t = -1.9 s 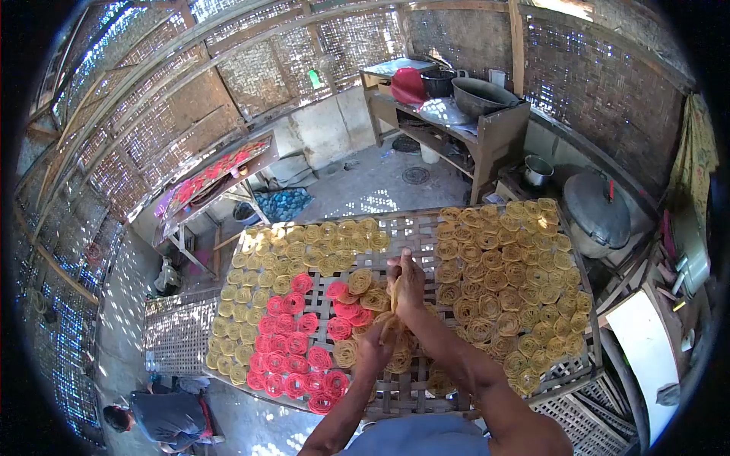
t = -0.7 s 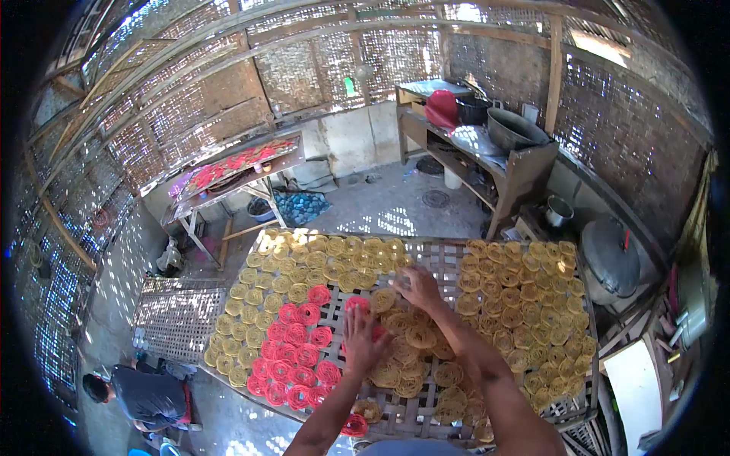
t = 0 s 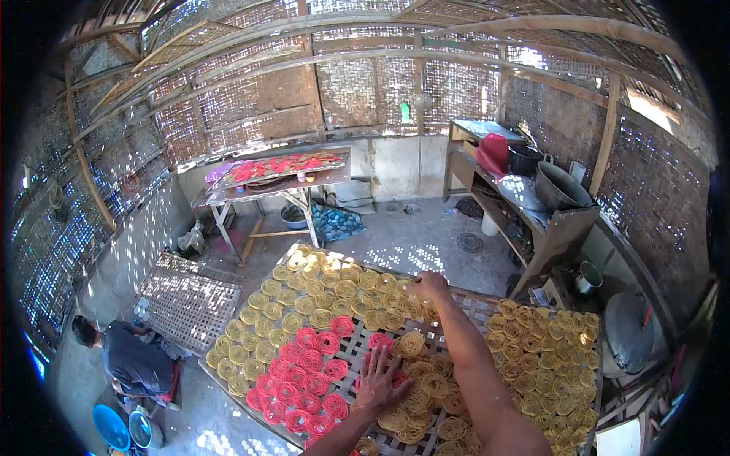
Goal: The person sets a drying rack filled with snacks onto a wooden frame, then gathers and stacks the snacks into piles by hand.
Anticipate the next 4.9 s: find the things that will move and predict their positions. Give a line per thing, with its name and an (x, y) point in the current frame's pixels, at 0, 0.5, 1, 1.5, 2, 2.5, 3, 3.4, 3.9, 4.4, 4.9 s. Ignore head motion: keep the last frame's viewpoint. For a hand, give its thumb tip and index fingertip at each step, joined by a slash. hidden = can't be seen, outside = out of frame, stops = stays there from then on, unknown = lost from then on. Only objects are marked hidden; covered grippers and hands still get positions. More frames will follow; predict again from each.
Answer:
large sheet of yellow spiral crackers: (371, 293) (383, 298) (439, 365) (433, 396) (420, 407) (429, 413) (429, 414) (422, 417) (424, 422) (413, 423) (415, 422)
right hand: (405, 289)/(419, 283) (414, 292)/(427, 288) (491, 377)/(503, 372) (490, 400)/(497, 393) (431, 379)/(449, 359) (440, 381)/(453, 372) (429, 368)/(427, 365) (423, 362)/(429, 360) (411, 364)/(427, 373) (401, 371)/(418, 379) (400, 368)/(418, 377)

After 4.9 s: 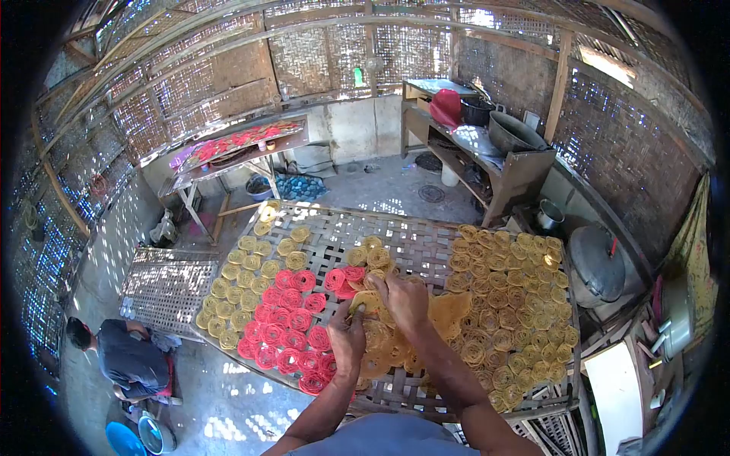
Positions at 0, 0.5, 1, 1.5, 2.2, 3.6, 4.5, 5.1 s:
large sheet of yellow spiral crackers: (396, 333) (405, 329) (412, 325) (399, 329) (399, 318) (397, 330) (404, 332) (397, 337)
left hand: (359, 309)/(358, 301) (372, 313)/(363, 299) (365, 310)/(367, 309) (342, 282)/(344, 275) (339, 274)/(343, 268) (360, 316)/(362, 312) (344, 283)/(343, 281) (361, 286)/(349, 281)
right hand: (372, 279)/(390, 289) (393, 268)/(406, 274) (407, 259)/(414, 265) (364, 301)/(372, 288) (374, 296)/(374, 283) (402, 307)/(403, 307) (393, 299)/(397, 293) (381, 309)/(385, 297)

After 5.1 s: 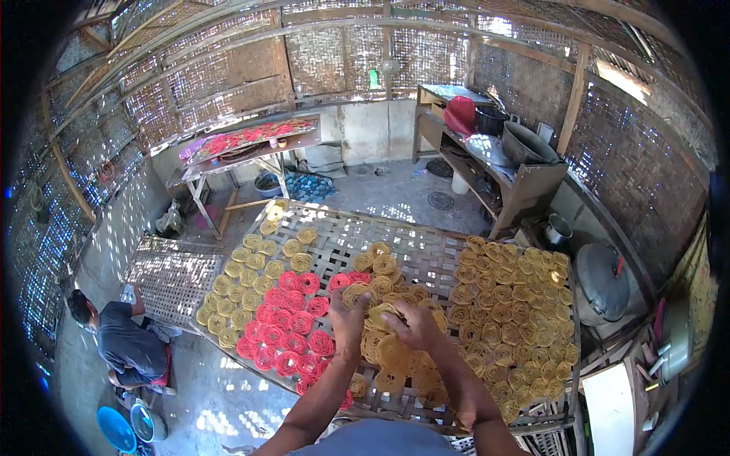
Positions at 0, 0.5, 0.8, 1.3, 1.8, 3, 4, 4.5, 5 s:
large sheet of yellow spiral crackers: (399, 348) (411, 348) (408, 346) (410, 352) (405, 351) (418, 360) (402, 348) (396, 350) (384, 355)
left hand: (366, 294)/(354, 288) (401, 327)/(393, 314) (389, 330)/(389, 322) (396, 341)/(395, 327) (391, 341)/(392, 324) (363, 292)/(371, 287) (386, 334)/(391, 328) (383, 335)/(389, 331) (372, 335)/(379, 334)
right hand: (385, 319)/(389, 307) (404, 296)/(412, 286) (407, 309)/(417, 310) (400, 317)/(421, 323) (396, 314)/(413, 320) (397, 316)/(385, 323) (403, 331)/(400, 314) (401, 335)/(397, 323) (388, 341)/(383, 328)

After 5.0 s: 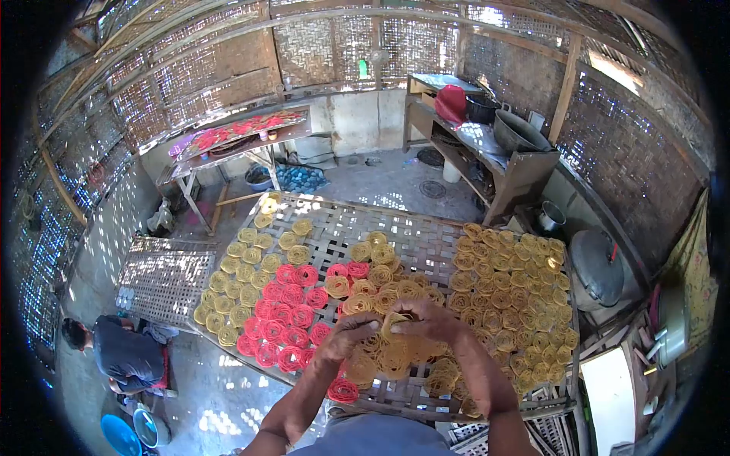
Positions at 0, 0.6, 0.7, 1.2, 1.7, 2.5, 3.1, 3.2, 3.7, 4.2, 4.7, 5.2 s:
large sheet of yellow spiral crackers: (390, 345) (359, 320) (356, 324) (353, 337) (361, 328) (371, 330) (375, 329) (375, 329) (381, 324) (365, 325) hidden hidden
left hand: (377, 326)/(383, 324) (333, 308)/(335, 300) (333, 312)/(334, 300) (348, 314)/(352, 311) (343, 301)/(347, 299) (350, 285)/(352, 286) (365, 314)/(369, 314) (365, 313)/(370, 314) (361, 313)/(366, 313) (353, 300)/(361, 302) (356, 288)/(348, 273) (385, 299)/(373, 270)
right hand: (394, 331)/(387, 318) (378, 306)/(380, 295) (375, 308)/(379, 297) (377, 320)/(374, 311) (379, 312)/(393, 302) (379, 313)/(378, 313) (385, 312)/(385, 308) (382, 313)/(383, 308) (403, 304)/(403, 298) (379, 319)/(376, 316) (399, 308)/(414, 301) (377, 314)/(414, 292)

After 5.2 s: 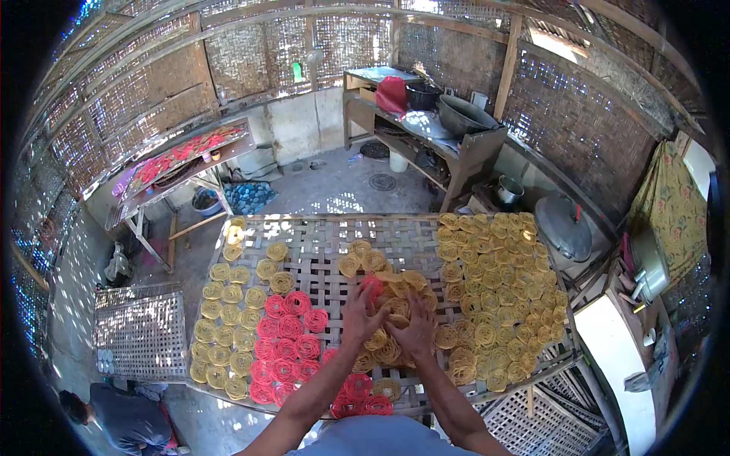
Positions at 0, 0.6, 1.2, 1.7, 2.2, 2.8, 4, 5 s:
cluster of yellow spiral crackers: (362, 256) (362, 256) (362, 256) (358, 252) (354, 241) (389, 314) (385, 318) hidden
left hand: (388, 308)/(367, 282) (367, 288)/(346, 263) (385, 298)/(381, 285) (358, 273)/(344, 246) (343, 268)/(327, 239) (382, 314)/(383, 306) (361, 302)/(345, 289) (343, 326)/(338, 310)
right hand: (383, 324)/(413, 293) (404, 299)/(412, 279) (389, 316)/(402, 295) (414, 320)/(426, 304) (414, 309)/(426, 296) (401, 317)/(401, 310) (388, 327)/(402, 308) (388, 370)/(393, 341)

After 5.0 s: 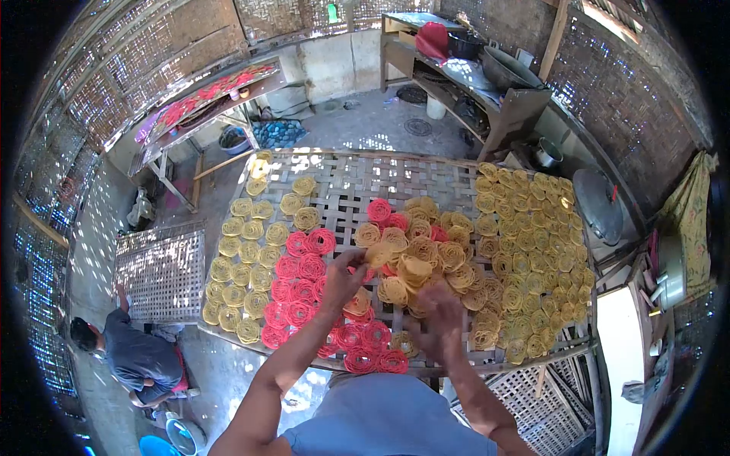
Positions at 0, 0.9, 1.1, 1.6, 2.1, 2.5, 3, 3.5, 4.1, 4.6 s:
cluster of red spiral crackers: (371, 347) (375, 349) (376, 344) (357, 314) (373, 291) (377, 287) (391, 287) hidden hidden hidden
patch of red spiral crackers: (309, 252) (309, 252) (309, 252) (309, 252) (309, 252) (309, 252) (309, 252) (309, 253) (340, 259) (388, 269)
left hand: (368, 270)/(364, 252) (368, 375)/(375, 354) (365, 374)/(367, 364) (334, 312)/(332, 307) (364, 279)/(358, 275) (364, 274)/(353, 269) (372, 278)/(360, 263) (307, 243)/(295, 235) (344, 257)/(330, 245) (384, 259)/(377, 253)
right hand: (410, 324)/(420, 292) (387, 369)/(398, 347) (392, 349)/(405, 336) (365, 329)/(373, 293) (389, 284)/(387, 278) (394, 278)/(396, 276) (405, 280)/(423, 263) (385, 300)/(400, 275) (385, 300)/(399, 276) (410, 258)/(409, 249)

